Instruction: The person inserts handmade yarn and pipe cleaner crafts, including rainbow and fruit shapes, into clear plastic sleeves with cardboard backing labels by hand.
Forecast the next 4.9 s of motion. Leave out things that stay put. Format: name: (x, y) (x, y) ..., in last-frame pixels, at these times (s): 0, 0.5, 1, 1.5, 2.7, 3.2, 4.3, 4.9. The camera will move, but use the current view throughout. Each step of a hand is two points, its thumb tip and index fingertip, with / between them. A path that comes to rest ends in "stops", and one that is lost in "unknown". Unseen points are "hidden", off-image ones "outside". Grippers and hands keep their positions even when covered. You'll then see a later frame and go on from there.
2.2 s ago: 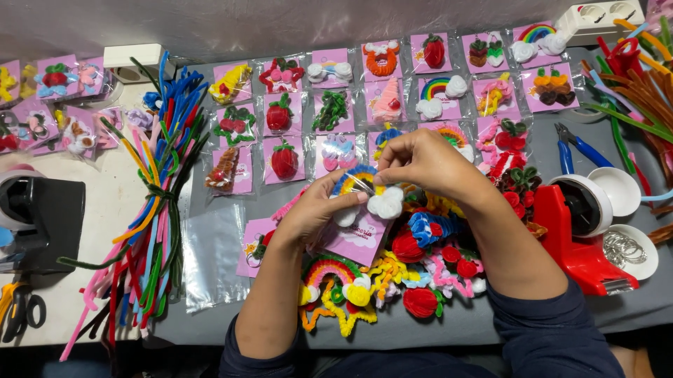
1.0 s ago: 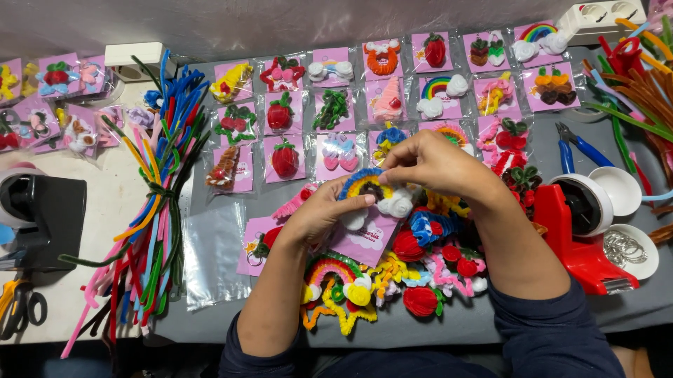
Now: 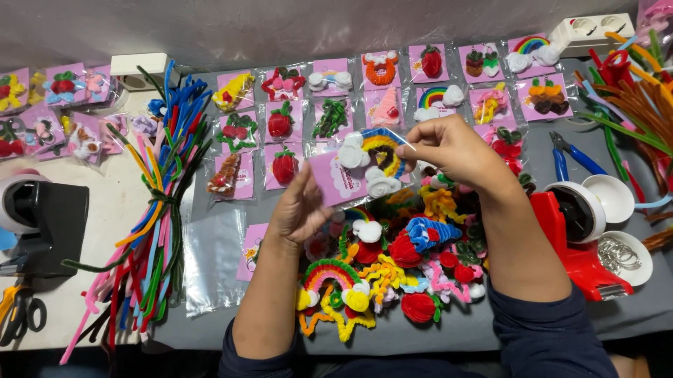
blue and yellow rainbow craft with pink card in clear sleeve: (368, 166) (361, 161) (366, 178) (362, 178) (355, 171) (348, 175) stops
left hand: (302, 170)/(330, 168) (326, 163)/(339, 158) (363, 183)/(355, 164) (360, 178)/(351, 165) (339, 169)/(336, 163) (344, 168)/(345, 158) (347, 174)/(350, 168) (348, 174)/(346, 160)
right hand: (395, 150)/(397, 156) (398, 146)/(396, 145) (386, 162)/(389, 159) (385, 169)/(392, 166) (379, 159)/(367, 143) (380, 169)/(374, 157) (386, 161)/(385, 154) (376, 164)/(380, 160)

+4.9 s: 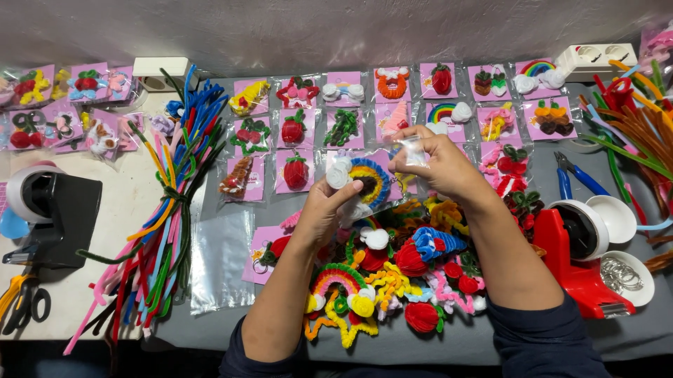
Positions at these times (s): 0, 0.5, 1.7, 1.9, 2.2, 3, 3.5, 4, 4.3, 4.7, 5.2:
blue and yellow rainbow craft with pink card in clear sleeve: (362, 186) (362, 186) (377, 195) (381, 203) (398, 219) (422, 237) (428, 240) (423, 245) (420, 244) (426, 251) (423, 244)
left hand: (358, 182)/(356, 168) (362, 182)/(362, 170) (350, 175)/(353, 165) (350, 180)/(357, 173) (366, 193)/(371, 190) (393, 214)/(386, 185) (395, 223)/(403, 216) (394, 206)/(394, 199) (391, 207)/(396, 195) (403, 224)/(410, 212) (407, 216)/(411, 204)
right hand: (387, 173)/(390, 169) (382, 167)/(384, 168) (422, 157)/(440, 121) (430, 180)/(448, 146) (450, 199)/(475, 189) (465, 219)/(469, 203) (474, 225)/(470, 217) (472, 219)/(466, 213) (463, 223)/(465, 211) (487, 213)/(476, 199) (437, 249)/(427, 235)

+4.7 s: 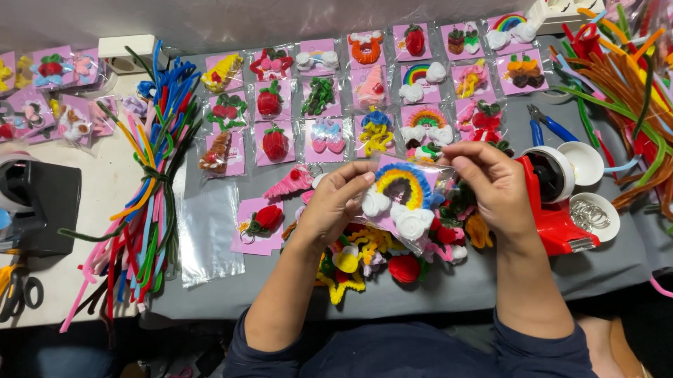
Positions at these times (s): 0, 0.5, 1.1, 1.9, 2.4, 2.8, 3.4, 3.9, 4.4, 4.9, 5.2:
blue and yellow rainbow craft with pink card in clear sleeve: (401, 200) (398, 194) (401, 175) (414, 186) (376, 177) (377, 180) (374, 181) (377, 181) (381, 173) (400, 156) (400, 148)
left hand: (377, 175)/(384, 165) (382, 169)/(386, 160) (385, 165)/(388, 150) (387, 175)/(385, 174) (349, 172)/(346, 178) (348, 176)/(345, 179) (343, 176)/(339, 181) (346, 176)/(344, 180) (352, 169)/(349, 175) (376, 156)/(377, 153) (377, 156)/(380, 145)
right hand: (455, 157)/(445, 145) (409, 194)/(400, 182) (411, 182)/(399, 150) (456, 188)/(459, 151) (596, 233)/(592, 227) (589, 235)/(577, 230) (598, 242)/(595, 239) (597, 257)/(595, 255) (561, 274)/(556, 278) (456, 183)/(455, 183) (412, 152)/(412, 153)

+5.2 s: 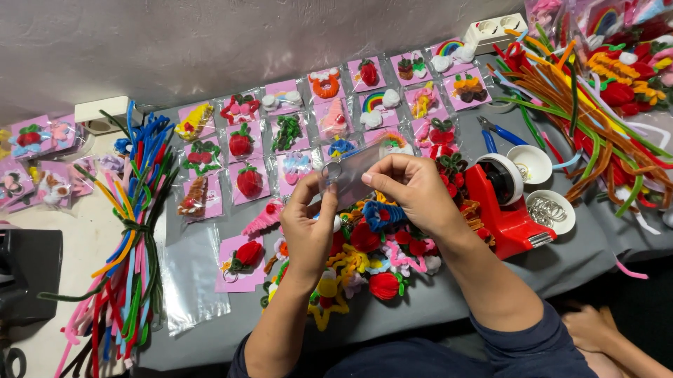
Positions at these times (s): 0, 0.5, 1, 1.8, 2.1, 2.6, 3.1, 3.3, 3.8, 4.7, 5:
blue and yellow rainbow craft with pink card in clear sleeve: (352, 175) (353, 169) (326, 170) (333, 171) (321, 167) (318, 168) (318, 165) (337, 152) (513, 88) (473, 121) (473, 121)
left hand: (333, 186)/(334, 175) (338, 188)/(339, 177) (299, 186)/(299, 176) (308, 169)/(314, 157) (310, 171)/(311, 161) (304, 169)/(306, 169) (307, 172)/(306, 158) (281, 167)/(282, 145) (241, 167)/(241, 156) (248, 167)/(249, 158) (266, 171)/(267, 160)
right hand: (365, 177)/(366, 178) (355, 169)/(359, 170) (348, 181)/(360, 172) (340, 151)/(331, 118) (337, 191)/(321, 138) (335, 182)/(320, 137) (335, 171)/(323, 137) (357, 165)/(361, 106) (534, 97)/(557, 54) (514, 94)/(520, 73) (384, 191)/(390, 168)

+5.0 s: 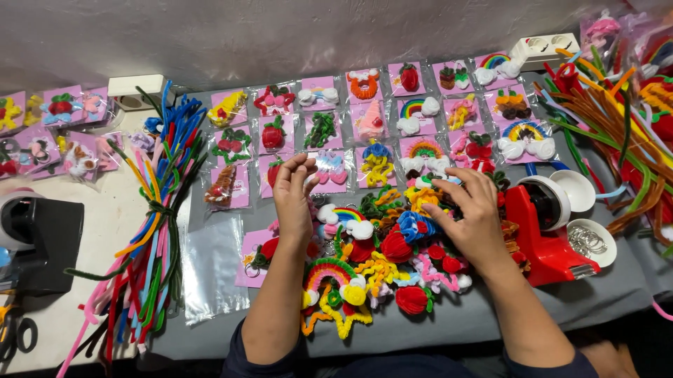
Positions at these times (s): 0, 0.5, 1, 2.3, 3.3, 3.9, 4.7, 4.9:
left hand: (304, 169)/(305, 157) (310, 169)/(314, 158) (310, 168)/(315, 158) (326, 252)/(330, 230) (242, 232)/(243, 214) (256, 263)/(239, 241) (254, 251)/(253, 213) (249, 244)/(240, 207)
right hand: (426, 204)/(435, 181) (443, 170)/(449, 163) (436, 185)/(441, 167) (457, 192)/(460, 178) (419, 224)/(425, 202) (416, 216)/(421, 198) (355, 241)/(349, 226) (357, 244)/(349, 226)

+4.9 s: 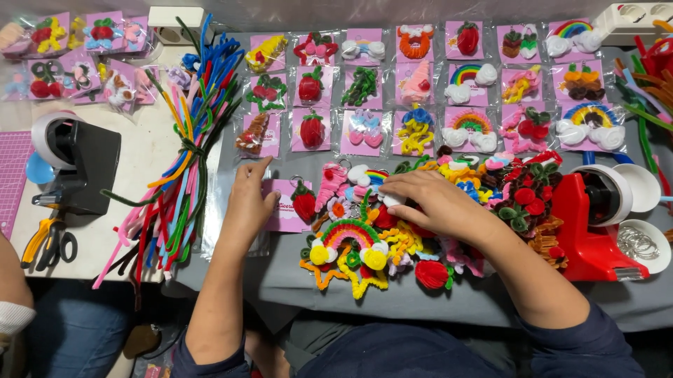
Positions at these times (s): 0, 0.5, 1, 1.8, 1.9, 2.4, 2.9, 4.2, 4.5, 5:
pink printed backing card: (286, 206) (276, 205) (391, 198) (421, 157) (421, 157) (428, 137) (478, 105) (424, 170) (413, 187) (333, 126)
empty clear plastic sleeve: (221, 210) (221, 210) (221, 210) (240, 208) (238, 208) (289, 161) (419, 174) (417, 164) (424, 154) (303, 108)
left hand: (275, 195)/(270, 157) (265, 190)/(253, 163) (377, 196)/(367, 166) (215, 206)/(205, 200) (211, 203)/(207, 202) (282, 160)/(293, 159) (399, 179)/(396, 178) (390, 192)/(395, 186) (401, 188)/(405, 184) (293, 143)/(294, 138)
right hand: (386, 210)/(380, 190) (388, 212)/(382, 190) (405, 192)/(402, 151) (438, 159)/(444, 128) (438, 158)/(443, 129) (457, 131)/(461, 109) (501, 120)/(518, 106) (432, 172)/(426, 160) (425, 186)/(414, 177) (447, 150)/(444, 137)

